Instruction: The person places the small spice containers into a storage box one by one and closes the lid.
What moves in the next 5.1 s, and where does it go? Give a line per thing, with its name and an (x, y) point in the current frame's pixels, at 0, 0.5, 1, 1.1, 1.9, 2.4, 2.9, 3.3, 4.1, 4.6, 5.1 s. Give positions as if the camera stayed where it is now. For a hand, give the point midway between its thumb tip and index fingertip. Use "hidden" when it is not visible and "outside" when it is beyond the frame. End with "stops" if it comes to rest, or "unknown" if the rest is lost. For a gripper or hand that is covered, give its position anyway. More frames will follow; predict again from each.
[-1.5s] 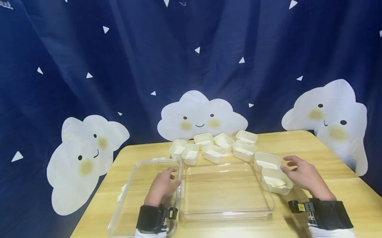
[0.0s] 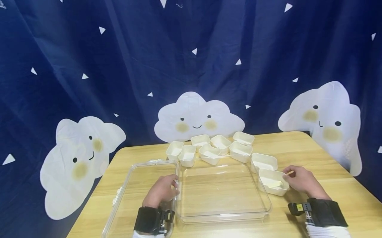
small cream spice container with yellow spoon: (273, 182) (273, 182) (274, 182) (275, 182) (278, 181) (279, 179) (279, 176) (278, 175) (277, 172) (271, 169) (265, 167)
right hand: (284, 175) (285, 176) (287, 176) (286, 176) (291, 175) (292, 173) (292, 172) (292, 171) (291, 168) (285, 164) (277, 162)

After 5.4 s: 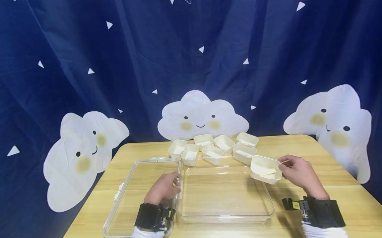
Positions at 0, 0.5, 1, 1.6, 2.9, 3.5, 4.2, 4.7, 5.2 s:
small cream spice container with yellow spoon: (266, 169) (262, 170) (260, 169) (254, 166) (246, 163) (245, 164) stops
right hand: (279, 164) (275, 165) (272, 164) (266, 161) (256, 157) (255, 158) stops

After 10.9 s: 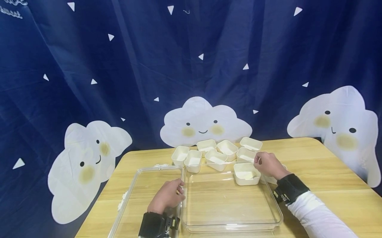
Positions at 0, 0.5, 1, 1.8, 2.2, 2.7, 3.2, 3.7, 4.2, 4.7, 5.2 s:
small cream spice container with white spoon: (270, 179) (270, 179) (270, 179) (270, 179) (272, 172) (274, 173) (275, 171) (277, 171) (277, 170) stops
right hand: (256, 165) (262, 161) (275, 161) (286, 166) (288, 169) (288, 169) (290, 169) (291, 168) (292, 166) stops

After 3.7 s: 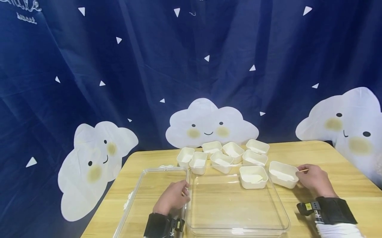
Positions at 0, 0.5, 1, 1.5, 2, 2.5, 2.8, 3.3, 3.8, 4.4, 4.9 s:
small cream spice container with white spoon: (284, 175) (284, 173) (283, 172) (285, 171) (285, 170) (286, 169) (284, 168) stops
right hand: (300, 172) (301, 170) (300, 170) (303, 168) (304, 168) (304, 166) (303, 165) (302, 165) stops

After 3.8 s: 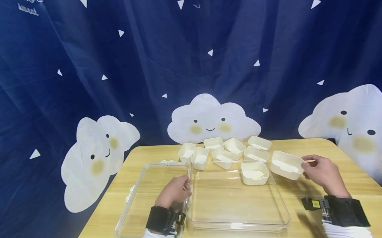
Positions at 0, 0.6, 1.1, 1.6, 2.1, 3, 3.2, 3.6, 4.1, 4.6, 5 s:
small cream spice container with white spoon: (287, 165) (287, 165) (286, 165) (285, 165) (284, 165) (281, 166) (280, 166) (277, 167) (274, 169) (271, 171) (269, 172)
right hand: (303, 162) (304, 162) (303, 161) (300, 160) (299, 160) (297, 161) (296, 161) (292, 161) (288, 162) (284, 164) (282, 165)

